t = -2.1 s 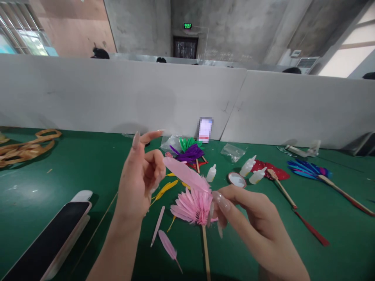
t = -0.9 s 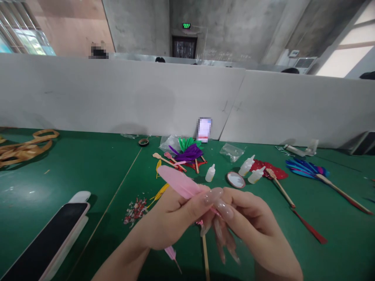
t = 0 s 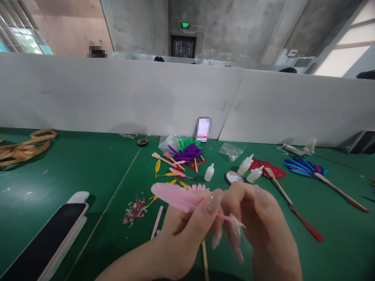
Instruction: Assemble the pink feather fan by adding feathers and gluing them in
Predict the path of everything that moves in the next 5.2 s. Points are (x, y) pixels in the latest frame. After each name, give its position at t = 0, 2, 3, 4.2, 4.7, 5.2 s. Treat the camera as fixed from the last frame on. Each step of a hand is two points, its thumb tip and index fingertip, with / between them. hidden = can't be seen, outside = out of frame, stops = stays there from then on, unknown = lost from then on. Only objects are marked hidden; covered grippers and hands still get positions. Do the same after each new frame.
pink feather: (185, 200) (185, 216) (169, 215) (168, 241) (152, 227) (134, 212)
left hand: (210, 195)/(213, 240) (209, 209)/(212, 255) (206, 207)/(205, 249) unknown
right hand: (248, 195)/(236, 231) (239, 221)/(240, 243) (236, 209)/(220, 235) (232, 220)/(211, 226) unknown

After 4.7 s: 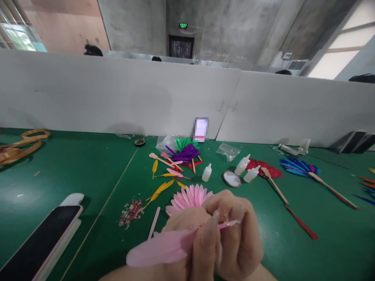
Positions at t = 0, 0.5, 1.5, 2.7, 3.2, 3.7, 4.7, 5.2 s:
pink feather: (148, 230) (129, 215) (1, 187) (152, 192) (165, 219) (172, 224) (166, 225) (158, 208)

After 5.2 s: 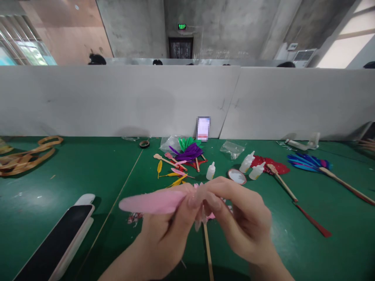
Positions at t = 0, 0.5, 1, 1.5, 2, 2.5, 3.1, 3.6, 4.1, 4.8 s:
pink feather: (159, 202) (159, 187) (179, 189) (172, 186) (170, 192) (173, 192) (176, 201) (175, 186) (171, 186) (156, 187)
left hand: (197, 191)/(200, 222) (197, 181)/(183, 224) (201, 199)/(185, 225) (198, 194)/(178, 234) (199, 197)/(192, 243) (200, 198)/(186, 238) (206, 204)/(193, 248) (186, 171)/(185, 226) (189, 172)/(192, 212) (178, 176)/(180, 222)
right hand: (207, 200)/(200, 210) (211, 200)/(198, 201) (206, 213)/(202, 227) (199, 219)/(202, 236) (208, 214)/(202, 237) (212, 217)/(200, 229) (219, 212)/(210, 215) (218, 203)/(213, 205) (208, 207)/(204, 193) (222, 202)/(224, 210)

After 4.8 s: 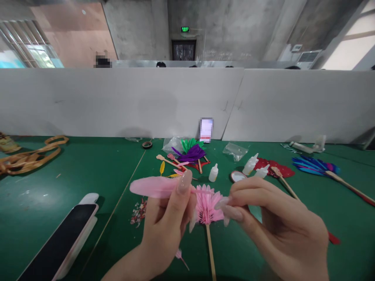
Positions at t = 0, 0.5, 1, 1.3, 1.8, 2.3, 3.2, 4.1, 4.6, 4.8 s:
pink feather: (162, 187) (130, 173) (116, 159) (138, 161) (196, 154) (191, 167) (197, 198) stops
left hand: (184, 177)/(185, 222) (155, 157)/(161, 202) (144, 148)/(147, 181) (160, 163)/(155, 192) (189, 156)/(191, 169) (193, 164)/(192, 166) (196, 188)/(191, 195) (198, 191)/(191, 196) (199, 192)/(191, 197) (201, 193)/(192, 199)
right hand: (228, 204)/(230, 212) (203, 188)/(204, 195) (149, 206)/(142, 208) (177, 172)/(164, 195) (202, 173)/(205, 189) (205, 189)/(209, 200) (206, 236)/(206, 208) (207, 232)/(204, 209) stops

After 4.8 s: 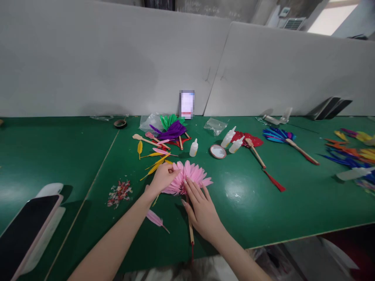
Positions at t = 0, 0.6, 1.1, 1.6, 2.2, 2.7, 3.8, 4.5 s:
left hand: (180, 169)/(172, 176) (166, 160)/(166, 162) (168, 165)/(167, 164) (172, 168)/(170, 170) (178, 165)/(175, 168) (163, 157)/(164, 159) (180, 167)/(177, 170) (173, 166)/(170, 168)

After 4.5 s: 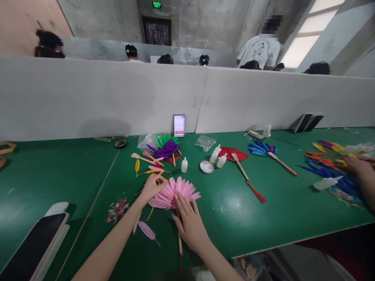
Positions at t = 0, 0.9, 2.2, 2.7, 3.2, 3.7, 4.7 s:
left hand: (167, 182)/(164, 184) (179, 177)/(178, 179) (168, 188)/(171, 184) (182, 227)/(185, 203) (181, 227)/(184, 203) (183, 228)/(185, 205) (171, 177)/(170, 178)
right hand: (177, 216)/(175, 197) (176, 216)/(174, 198) (175, 216)/(174, 197) (194, 207)/(193, 190) (195, 207)/(193, 190) (188, 207)/(187, 192) unknown

